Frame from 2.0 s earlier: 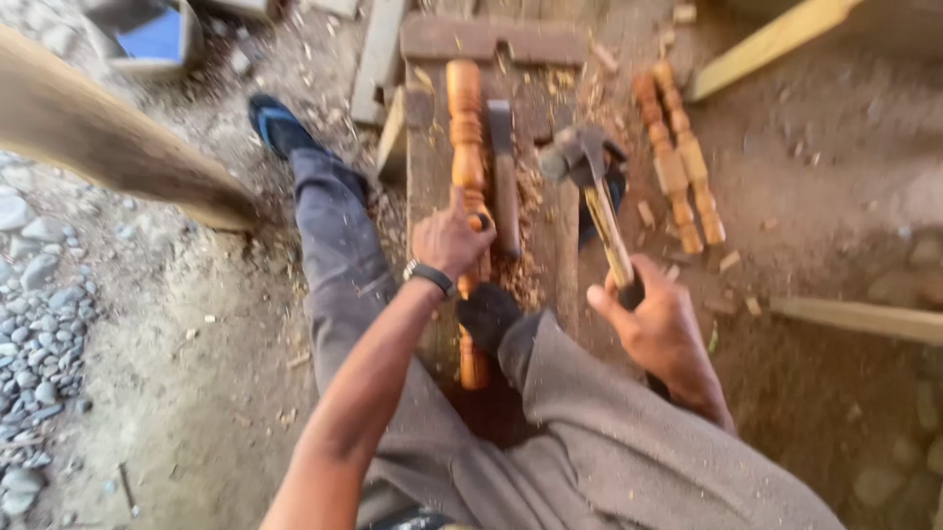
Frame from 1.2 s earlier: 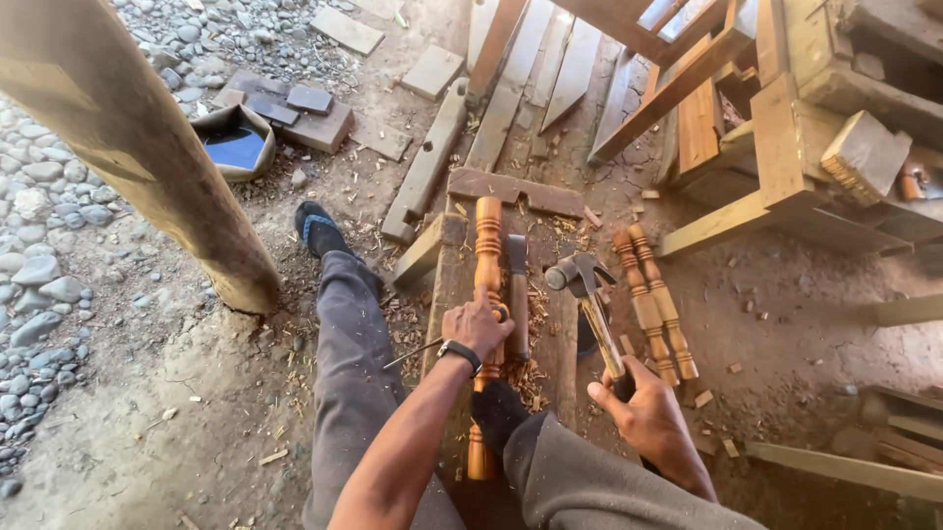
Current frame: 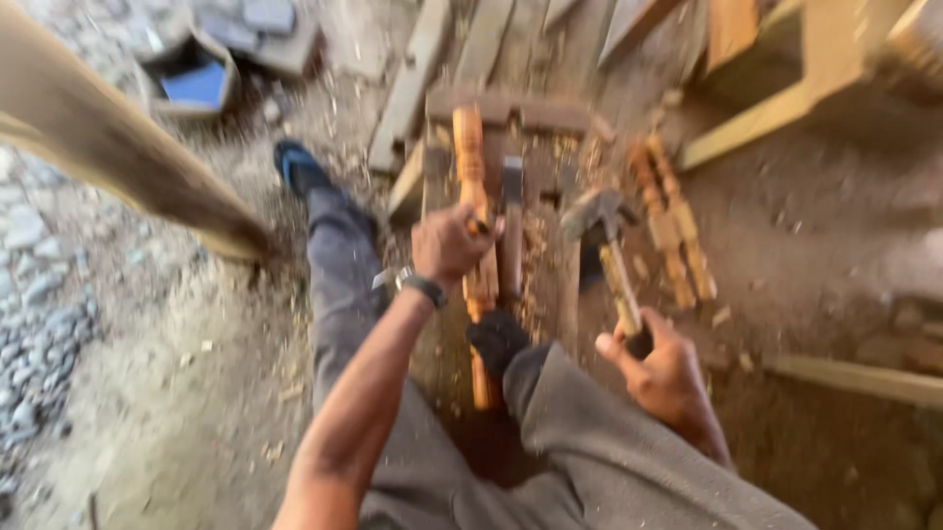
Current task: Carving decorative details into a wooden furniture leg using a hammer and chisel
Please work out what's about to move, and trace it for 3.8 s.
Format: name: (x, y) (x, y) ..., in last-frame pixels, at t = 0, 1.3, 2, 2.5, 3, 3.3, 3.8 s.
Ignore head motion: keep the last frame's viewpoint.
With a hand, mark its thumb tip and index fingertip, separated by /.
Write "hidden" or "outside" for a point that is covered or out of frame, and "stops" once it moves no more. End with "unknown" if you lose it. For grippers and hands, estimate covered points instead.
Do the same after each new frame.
claw hammer with wooden handle: (614, 268) (619, 277) (868, 316) (707, 204) (578, 248) (719, 202) (562, 247)
chisel with orange and black handle: (474, 230) (511, 237) (495, 246) (489, 209) (484, 246) (479, 193) (477, 248)
left hand: (501, 228)/(472, 226) (556, 241)/(543, 243) (533, 244)/(515, 251) (536, 222)/(525, 224) (526, 240)/(516, 240) (517, 188)/(512, 194) (520, 239)/(513, 237)
right hand: (595, 346)/(620, 349) (603, 353)/(619, 356) (858, 334)/(863, 326) (702, 294)/(720, 296) (617, 312)/(624, 296) (705, 281)/(721, 283) (612, 308)/(619, 299)

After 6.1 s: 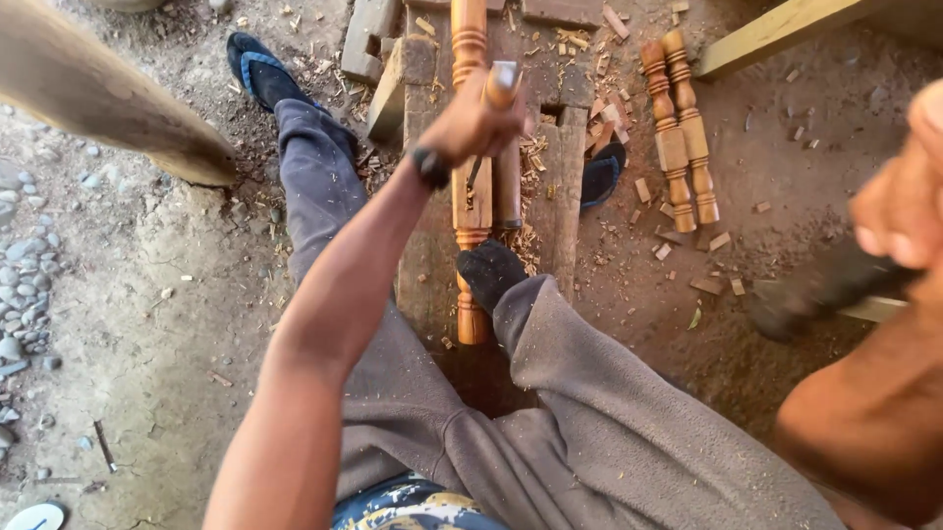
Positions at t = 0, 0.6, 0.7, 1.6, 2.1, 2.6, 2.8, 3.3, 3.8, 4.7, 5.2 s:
claw hammer with wooden handle: (877, 272) (824, 128) (581, 172) (649, 185) (636, 194) (635, 193) (634, 194) (636, 188) (590, 206) (605, 186) (926, 245)
chisel with orange and black handle: (491, 112) (493, 149) (485, 170) (455, 91) (459, 89) (462, 104) (463, 106) (498, 143) (494, 183) (501, 163) (512, 166)
left hand: (530, 114)/(515, 111) (537, 156)/(518, 159) (532, 158)/(514, 160) (469, 24)/(467, 44) (489, 78)/(479, 56) (499, 87)/(483, 102) (500, 90)/(482, 108) (543, 138)/(524, 145) (553, 186)/(530, 177) (546, 172)/(532, 167) (546, 175)/(535, 174)
right hand: (910, 161)/(897, 176) (720, 163)/(727, 183) (638, 213)/(660, 213) (612, 259)/(628, 264) (607, 264)/(622, 268) (608, 262)/(623, 268) (607, 263)/(622, 268) (615, 266)/(632, 271) (634, 257)/(643, 245) (631, 261)/(651, 242) (815, 203)/(801, 236)

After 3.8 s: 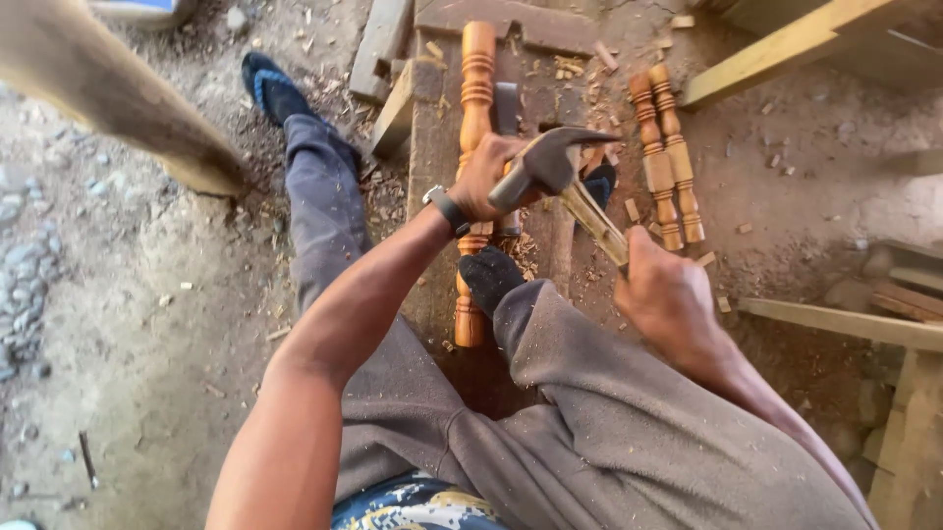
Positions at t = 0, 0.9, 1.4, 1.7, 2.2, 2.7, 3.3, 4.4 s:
claw hammer with wooden handle: (586, 211) (601, 191) (891, 241) (613, 201) (863, 181) (864, 174) (637, 186) (603, 174)
chisel with orange and black handle: (497, 185) (503, 167) (514, 169) (508, 200) (509, 161) (506, 164) (515, 176) (477, 91)
left hand: (552, 189)/(530, 181) (545, 177)/(533, 172) (546, 179)/(536, 178) (539, 202)/(520, 200) (543, 173)/(520, 171) (539, 174)/(524, 172) (533, 161)/(529, 166) (509, 60)/(501, 79)
right hand: (627, 258)/(636, 248) (624, 262)/(643, 244) (793, 205)/(782, 234) (640, 254)/(650, 242) (768, 195)/(754, 218) (735, 182)/(749, 208) (610, 246)/(624, 255) (591, 239)/(604, 241)

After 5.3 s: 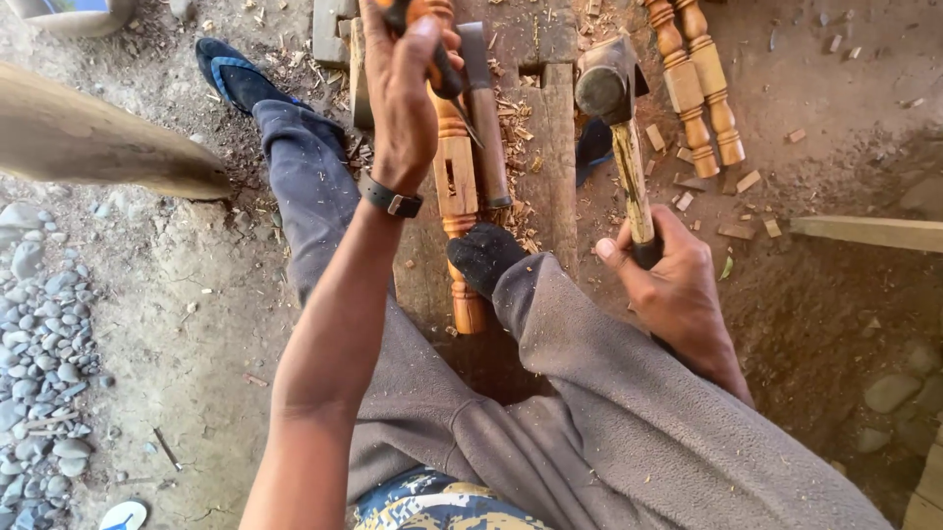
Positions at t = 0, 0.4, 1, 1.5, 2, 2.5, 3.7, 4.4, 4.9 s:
claw hammer with wooden handle: (629, 165) (619, 167) (617, 174) (703, 167) (638, 105) (602, 119) (659, 143) (620, 155) (565, 136)
chisel with orange and black handle: (436, 62) (401, 86) (416, 92) (467, 112) (472, 127) (471, 135) (481, 185) (486, 203) (454, 135)
left hand: (426, 26)/outside (419, 37)/(413, 55) (442, 48)/(433, 66) (515, 94)/(498, 106) (518, 120)/(499, 127) (523, 121)/(506, 125) (515, 185)/(513, 186) (532, 175)/(515, 166) (522, 114)/(505, 118)
right hand: (605, 251)/(622, 252) (599, 252)/(618, 256) (599, 255)/(616, 260) (649, 233)/(677, 237) (682, 193)/(705, 198) (634, 206)/(641, 185) (671, 224)/(691, 234) (621, 242)/(650, 230) (622, 217)/(632, 176)

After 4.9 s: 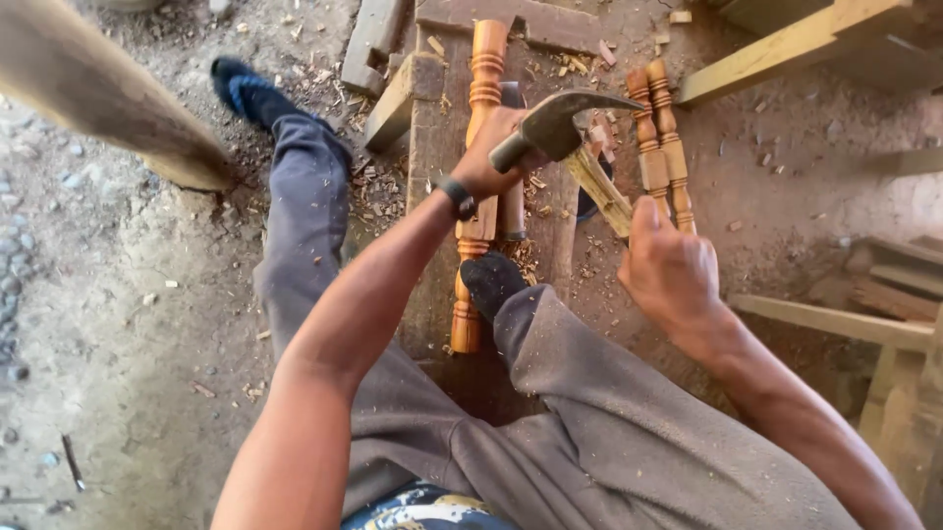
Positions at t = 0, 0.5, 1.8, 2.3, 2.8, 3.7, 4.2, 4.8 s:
claw hammer with wooden handle: (592, 180) (635, 248) (665, 274) (666, 272) (581, 217) (593, 202) (602, 219) (630, 208)
chisel with orange and black handle: (498, 162) (495, 274) (511, 252) (510, 253) (501, 196) (506, 184) (519, 188) (501, 178)
left hand: (561, 155)/(544, 156) (535, 306)/(515, 310) (559, 282)/(532, 281) (558, 281)/(532, 280) (546, 197)/(523, 197) (563, 172)/(552, 181) (563, 194)/(548, 191) (532, 182)/(514, 192)
right hand: (632, 251)/(642, 220) (620, 300)/(636, 303) (649, 323)/(663, 325) (650, 321)/(663, 323) (623, 263)/(630, 247) (624, 269)/(641, 229) (659, 260)/(673, 240) (597, 275)/(615, 279)

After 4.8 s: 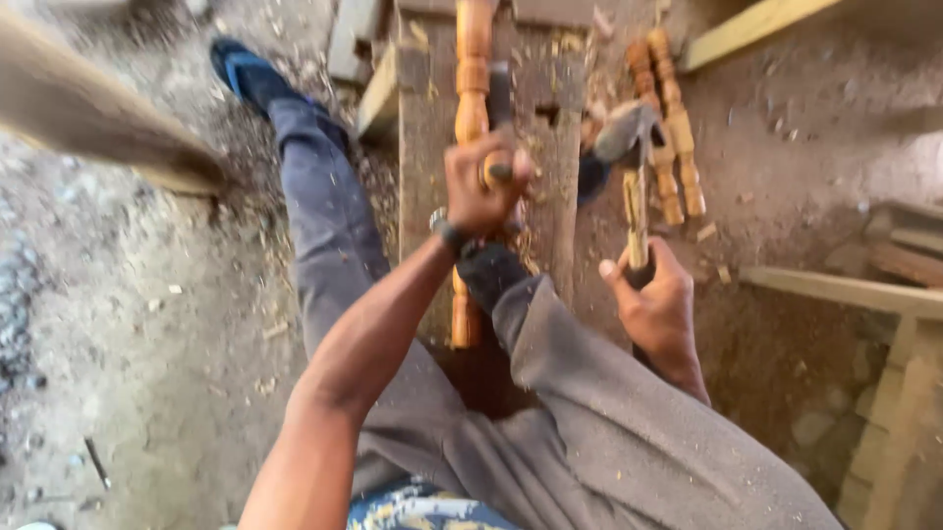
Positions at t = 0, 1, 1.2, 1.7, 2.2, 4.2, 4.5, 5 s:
claw hammer with wooden handle: (635, 199) (675, 211) (673, 208) (664, 214) (876, 252) hidden (635, 89) (600, 174)
chisel with orange and black handle: (492, 177) (490, 78) (502, 89) (476, 122) (490, 155) (492, 117) (489, 129) (491, 252)
left hand: (523, 180)/(508, 190) (507, 90)/(517, 62) (534, 90)/(524, 30) (517, 121)/(504, 128) (529, 168)/(503, 167) (532, 113)/(522, 110) (529, 139)/(516, 139) (530, 241)/(517, 246)
right hand: (602, 271)/(621, 275) (630, 275)/(645, 278) (629, 269)/(646, 274) (623, 279)/(639, 281) (855, 200)/(876, 221) unknown

